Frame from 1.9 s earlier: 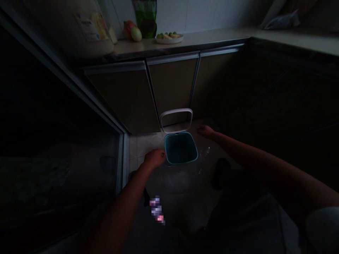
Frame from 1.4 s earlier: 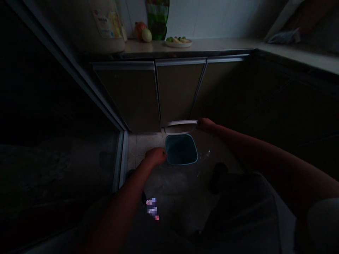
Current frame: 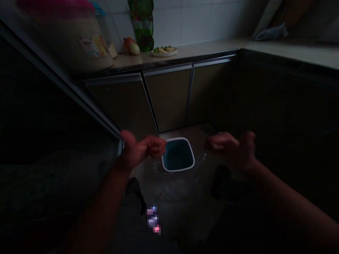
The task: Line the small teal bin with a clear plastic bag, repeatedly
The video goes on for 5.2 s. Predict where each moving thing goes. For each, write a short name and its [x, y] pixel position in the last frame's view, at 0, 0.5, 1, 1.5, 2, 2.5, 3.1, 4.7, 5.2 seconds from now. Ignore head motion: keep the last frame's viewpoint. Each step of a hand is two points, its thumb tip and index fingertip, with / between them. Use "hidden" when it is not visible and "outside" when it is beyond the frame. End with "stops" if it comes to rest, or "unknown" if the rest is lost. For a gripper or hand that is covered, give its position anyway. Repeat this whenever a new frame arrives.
clear plastic bag: [177, 185] [177, 185] [177, 185] [177, 185] [177, 185] [177, 185] [177, 185] hidden [180, 210]
white hinged rim of the teal bin: [177, 155] [177, 155] [177, 155] [176, 154] [177, 153] [172, 142] [173, 125] stops
left hand: [137, 128]/[147, 147] [138, 120]/[149, 134] [158, 143]/[152, 147] [161, 168]/[159, 170] [158, 166]/[153, 161] unknown
right hand: [239, 126]/[221, 144] [209, 118]/[207, 132] [196, 138]/[202, 144] [187, 168]/[188, 167] [187, 169]/[187, 168] [184, 141]/[185, 142] [185, 126]/[184, 120] unknown

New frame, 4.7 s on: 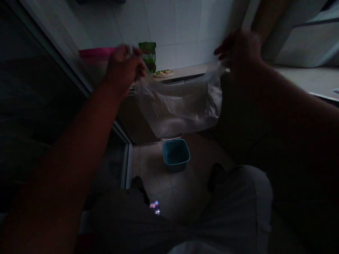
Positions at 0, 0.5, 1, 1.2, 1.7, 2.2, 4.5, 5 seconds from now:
clear plastic bag: hidden [177, 185] [176, 153] [175, 148] [176, 142] [177, 149] [172, 154] [175, 152]

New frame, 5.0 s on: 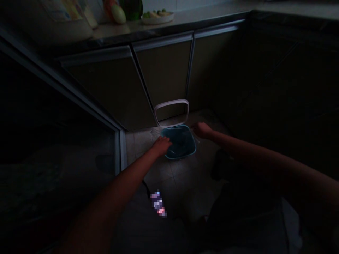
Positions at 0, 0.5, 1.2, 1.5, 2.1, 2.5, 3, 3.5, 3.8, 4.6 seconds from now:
white hinged rim of the teal bin: [172, 114] [172, 114] [172, 114] [172, 114] [172, 114] [172, 114] [172, 114] [172, 114] [178, 130] [171, 111]
left hand: [167, 146]/[170, 145] [167, 152]/[167, 153] [165, 155]/[165, 156] [164, 155]/[164, 156] [164, 161]/[165, 161] [163, 159]/[163, 159] [162, 144]/[161, 141] [163, 135]/[159, 127] [163, 133]/[163, 130] [158, 116]/[157, 118]
right hand: [194, 129]/[190, 128] [194, 148]/[194, 148] [198, 149]/[198, 150] [198, 150]/[198, 151] [199, 154]/[198, 154] [197, 151]/[197, 149] [197, 138]/[194, 135] [194, 134]/[193, 131] [192, 134]/[192, 132] [193, 130]/[192, 131]

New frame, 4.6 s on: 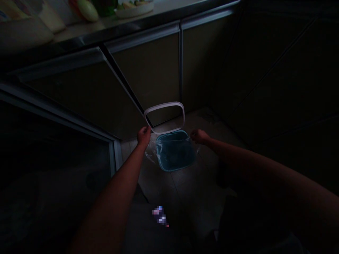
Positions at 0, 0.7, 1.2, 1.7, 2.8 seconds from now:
white hinged rim of the teal bin: [165, 118] [166, 119] [166, 119] [166, 119] [168, 126]
left hand: [150, 126]/[150, 128] [156, 141]/[156, 139] [153, 140]/[153, 143] [154, 138]/[154, 141] [147, 130]/[151, 132]

